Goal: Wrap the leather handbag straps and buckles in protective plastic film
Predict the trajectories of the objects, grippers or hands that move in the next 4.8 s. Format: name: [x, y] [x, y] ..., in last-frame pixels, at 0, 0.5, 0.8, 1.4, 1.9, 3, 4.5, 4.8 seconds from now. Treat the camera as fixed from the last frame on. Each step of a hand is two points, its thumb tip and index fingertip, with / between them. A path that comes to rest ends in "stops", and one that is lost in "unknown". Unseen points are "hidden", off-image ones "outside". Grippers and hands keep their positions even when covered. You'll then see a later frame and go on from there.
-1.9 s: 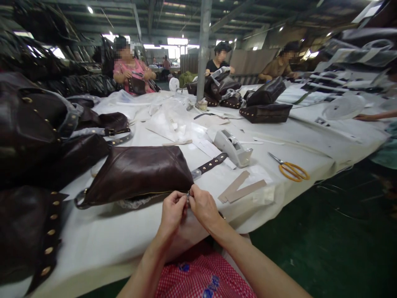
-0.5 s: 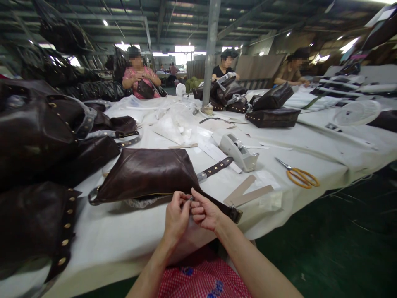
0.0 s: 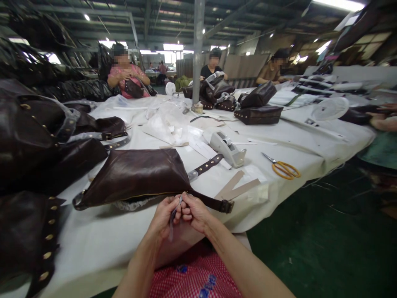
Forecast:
dark brown leather handbag with buckle strap: [140, 175] [140, 177] [144, 168] [145, 169] [150, 167] [145, 165] hidden hidden
small clear plastic film sleeve: [256, 193] [256, 193] [256, 193] [256, 193] [256, 193] [256, 193] [254, 174] [254, 176]
left hand: [182, 199]/[178, 204] [164, 201]/[164, 203] [174, 182]/[170, 179] [197, 195]/[197, 202] [201, 198]/[200, 200] unknown
right hand: [180, 191]/[179, 200] [200, 209]/[199, 195] [194, 195]/[196, 197] [200, 203]/[196, 197] [206, 199]/[207, 204] [193, 194]/[191, 195] unknown

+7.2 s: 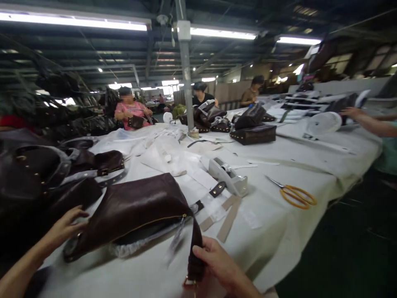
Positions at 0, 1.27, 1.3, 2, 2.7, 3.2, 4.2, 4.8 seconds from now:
dark brown leather handbag with buckle strap: [136, 209] [142, 205] [143, 206] [140, 208] [131, 216] [130, 220] [133, 217] [138, 214]
small clear plastic film sleeve: hidden [204, 183] [205, 184] [165, 247] outside outside outside outside
left hand: [85, 214]/[83, 212] [201, 189]/[200, 192] [201, 188]/[200, 192] [155, 269]/[138, 283] outside/[169, 288] outside outside outside
right hand: [190, 249]/[188, 250] [194, 246]/[191, 245] [193, 246]/[191, 245] [200, 242]/[194, 245] [183, 266]/[177, 272] outside/[184, 268] outside/[185, 286] outside/[187, 282]

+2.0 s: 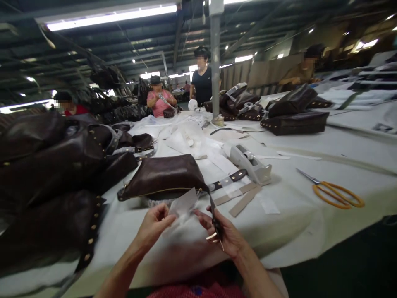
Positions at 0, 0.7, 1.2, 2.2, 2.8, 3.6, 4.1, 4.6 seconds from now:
dark brown leather handbag with buckle strap: [166, 175] [160, 180] [159, 182] [161, 180] [165, 178] stops
small clear plastic film sleeve: [184, 204] [181, 254] [176, 254] [176, 272] [183, 277] [188, 275] stops
left hand: [175, 216]/[163, 221] [180, 239]/[185, 233] [174, 249]/[170, 255] [178, 271]/[177, 275] [187, 273]/[186, 279] [191, 265]/[185, 263] [188, 265]/[183, 270] [191, 265]/[184, 268]
right hand: [212, 209]/[207, 211] [196, 222]/[191, 225] [190, 249]/[197, 224] [192, 252]/[196, 234] [193, 246]/[198, 230] [196, 245]/[201, 231] [195, 242]/[200, 229] [196, 248]/[200, 232]

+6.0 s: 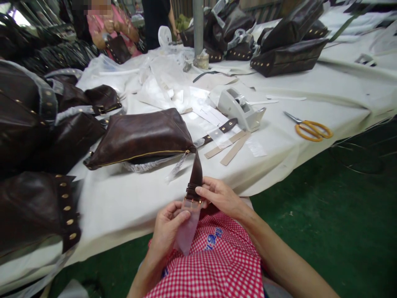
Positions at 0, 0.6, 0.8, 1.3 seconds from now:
left hand: [192, 213]/[190, 209] [193, 210]/[189, 199] [194, 209]/[185, 191] [194, 206]/[172, 182]

